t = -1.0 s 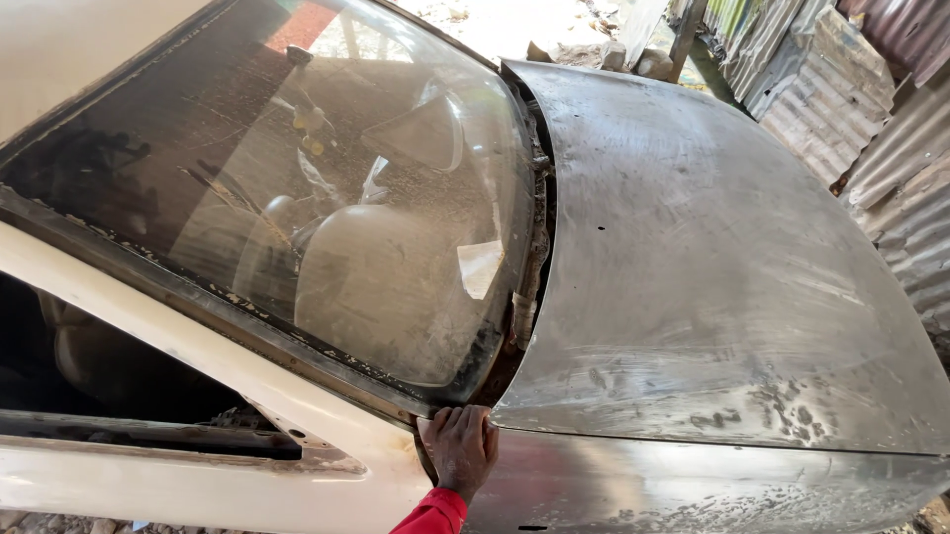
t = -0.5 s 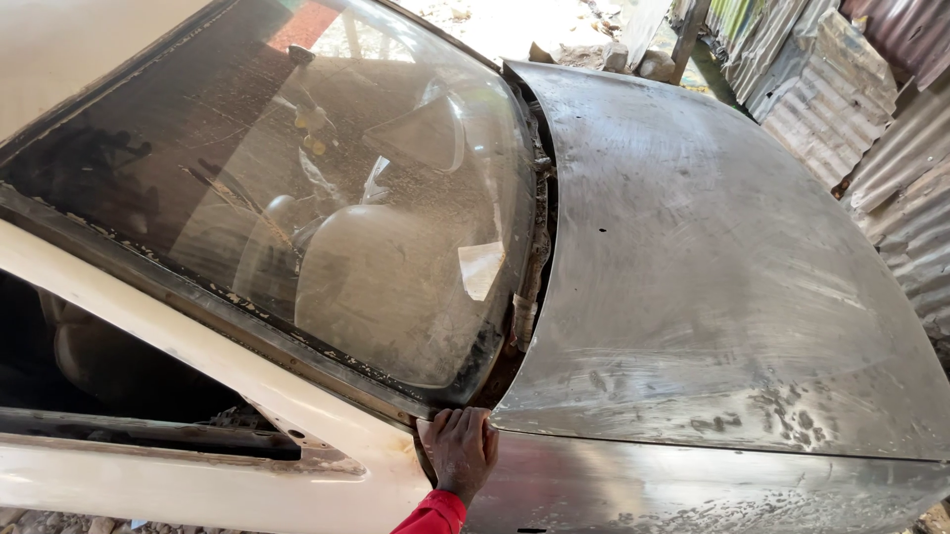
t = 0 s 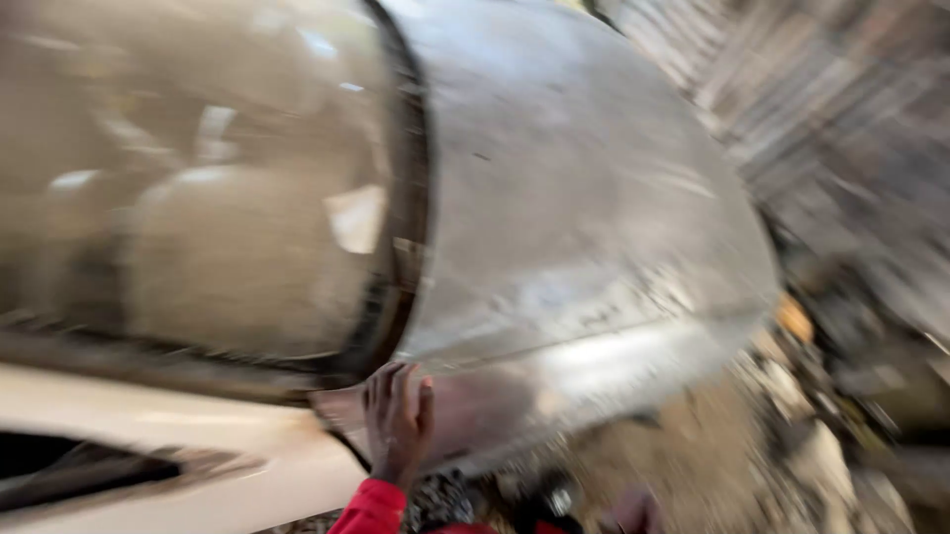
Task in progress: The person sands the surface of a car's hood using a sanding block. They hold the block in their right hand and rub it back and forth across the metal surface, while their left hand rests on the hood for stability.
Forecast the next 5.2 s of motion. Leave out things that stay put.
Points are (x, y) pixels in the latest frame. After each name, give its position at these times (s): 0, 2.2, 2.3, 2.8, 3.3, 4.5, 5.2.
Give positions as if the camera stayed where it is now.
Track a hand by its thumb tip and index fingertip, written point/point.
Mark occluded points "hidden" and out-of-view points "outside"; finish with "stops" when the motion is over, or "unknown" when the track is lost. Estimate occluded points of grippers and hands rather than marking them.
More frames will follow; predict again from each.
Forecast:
small reddish-brown sanding block: (634, 506) (596, 493) (600, 487) (588, 371) (639, 328) (666, 335) (623, 343)
left hand: (425, 382)/(416, 366) (487, 407)/(518, 401) (464, 332)/(460, 333) (456, 262)/(420, 266) (463, 260)/(419, 258) (466, 260)/(419, 256) (471, 256)/(421, 257)
right hand: (618, 502)/outside (610, 478)/(590, 481) (613, 468)/(595, 472) (596, 355)/(587, 377) (651, 319)/(628, 329) (671, 326)/(657, 341) (631, 330)/(617, 333)

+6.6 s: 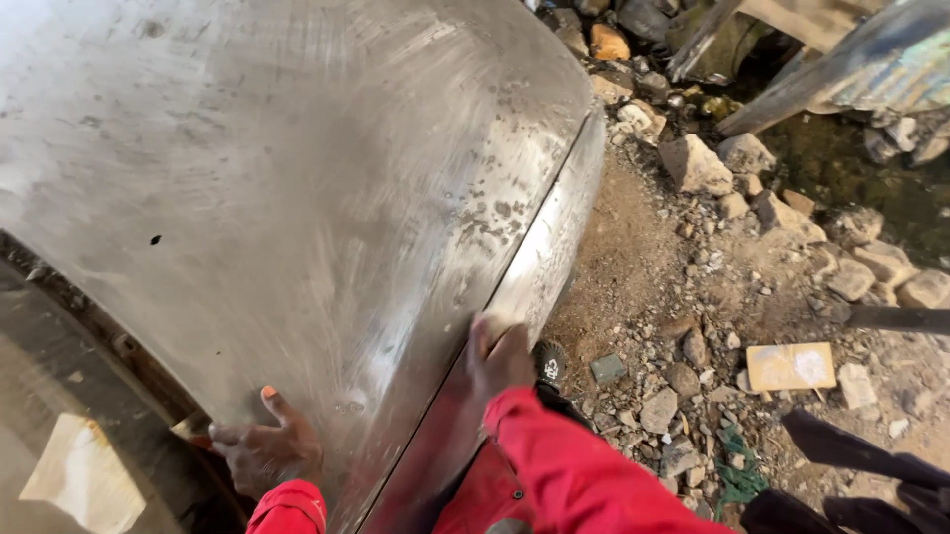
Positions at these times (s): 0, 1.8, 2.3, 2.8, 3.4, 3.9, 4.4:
small reddish-brown sanding block: (487, 332) (556, 189) (568, 163) (569, 172) (568, 163) (558, 174) (566, 178)
right hand: (478, 318)/(493, 337) (551, 177)/(563, 200) (564, 150)/(588, 158) (570, 156)/(588, 168) (572, 146)/(579, 169) (561, 155)/(579, 175) (572, 154)/(599, 178)

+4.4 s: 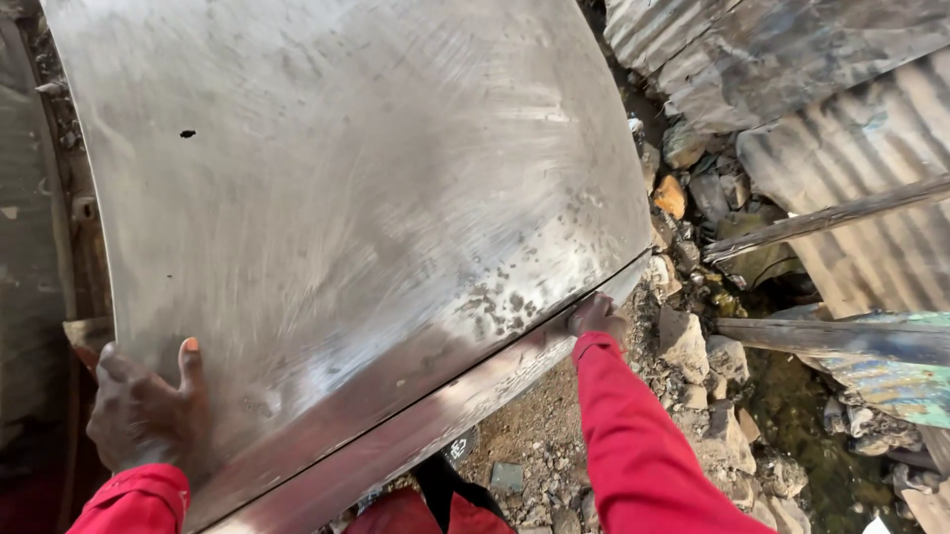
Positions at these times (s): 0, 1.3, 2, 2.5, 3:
small reddish-brown sanding block: (583, 309) (561, 328) (571, 324) (563, 329) (511, 381)
right hand: (602, 294)/(611, 326) (576, 314)/(569, 332) (586, 313)/(586, 337) (580, 323)/(564, 340) (523, 365)/(506, 381)

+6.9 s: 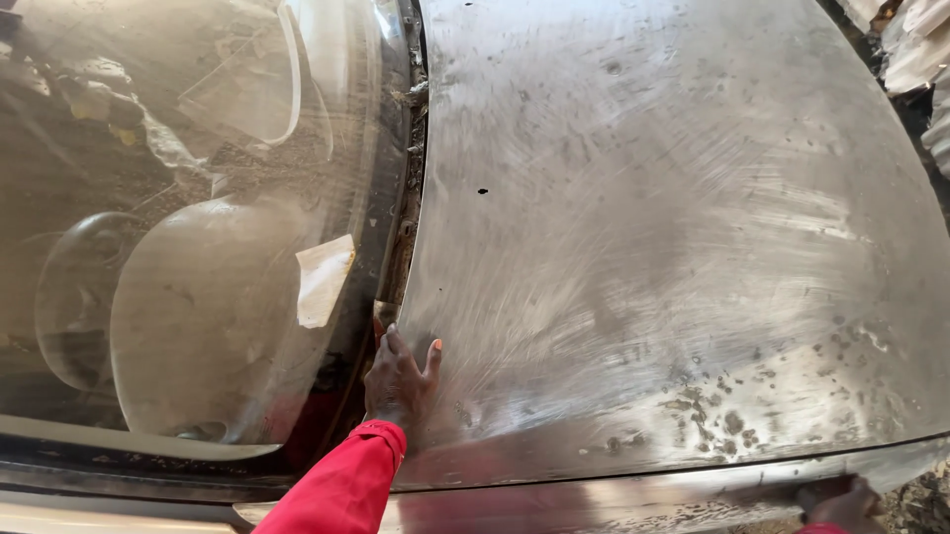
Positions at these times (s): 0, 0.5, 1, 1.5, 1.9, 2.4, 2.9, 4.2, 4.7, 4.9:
small reddish-brown sanding block: (825, 491) (656, 499) (782, 487) (717, 503) (752, 503) (746, 507) outside (723, 518) (788, 501) (832, 505)
left hand: (437, 343)/(393, 328) (434, 343)/(403, 337) (436, 344)/(389, 331) (432, 343)/(386, 331) (441, 347)/(397, 338) (438, 345)/(393, 332) (432, 346)/(388, 336) (642, 513)/(662, 479) (641, 503)/(667, 477) (641, 505)/(669, 481)
right hand: (802, 489)/(864, 481) (670, 493)/(666, 487) (814, 486)/(780, 486) (741, 498)/(712, 513) (772, 493)/(742, 496) (775, 502)/(747, 517) (656, 525)/outside (731, 501)/(700, 526) (803, 496)/(787, 513) (846, 499)/(829, 521)

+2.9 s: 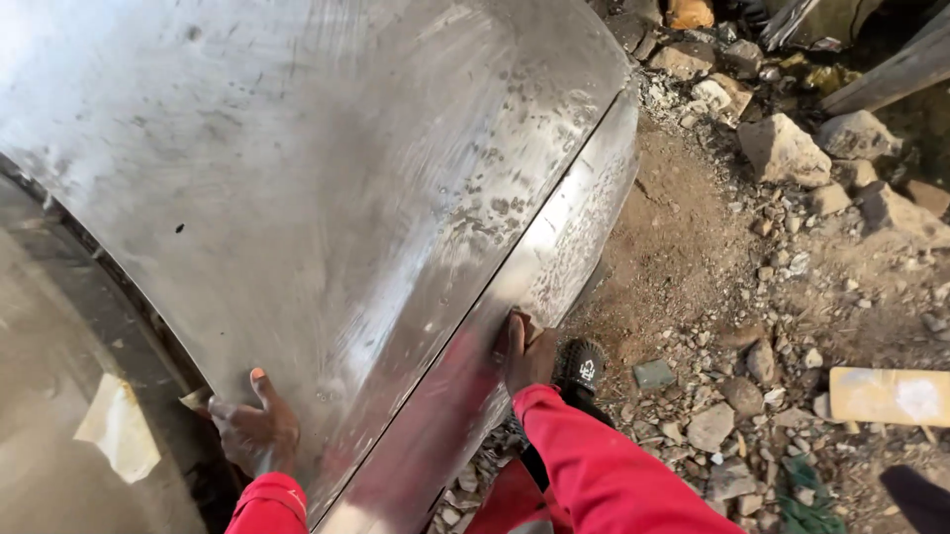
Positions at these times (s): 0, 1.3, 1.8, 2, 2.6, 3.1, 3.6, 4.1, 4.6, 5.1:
small reddish-brown sanding block: (521, 329) (561, 267) (592, 216) (613, 192) (601, 196) (546, 292) (627, 164) (537, 304) (623, 181) (505, 374)
left hand: (254, 371)/(218, 402) (485, 319)/(475, 285) (484, 314)/(480, 281) (484, 314)/(483, 282) (489, 314)/(490, 276) stops
right hand: (517, 316)/(511, 351) (558, 252)/(551, 287) (595, 204)/(600, 224) (614, 180)/(623, 203) (606, 183)/(606, 200) (544, 277)/(544, 306) (623, 155)/(624, 172) (537, 286)/(546, 310) (616, 168)/(628, 191) (493, 361)/(519, 370)

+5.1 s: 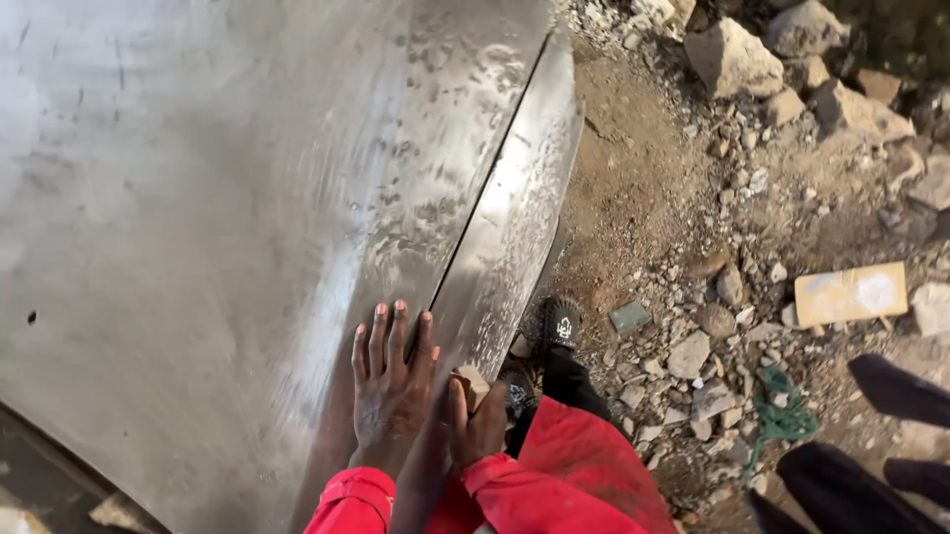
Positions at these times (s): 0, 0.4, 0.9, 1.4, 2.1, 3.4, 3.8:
small reddish-brown sanding block: (471, 386) (543, 188) (450, 404) (525, 216) (514, 279) (500, 297) (490, 323)
right hand: (455, 376)/(485, 375) (529, 180)/(552, 202) (441, 398)/(459, 412) (511, 208)/(535, 227) (509, 272)/(533, 279) (493, 282)/(513, 300) (486, 311)/(511, 319)

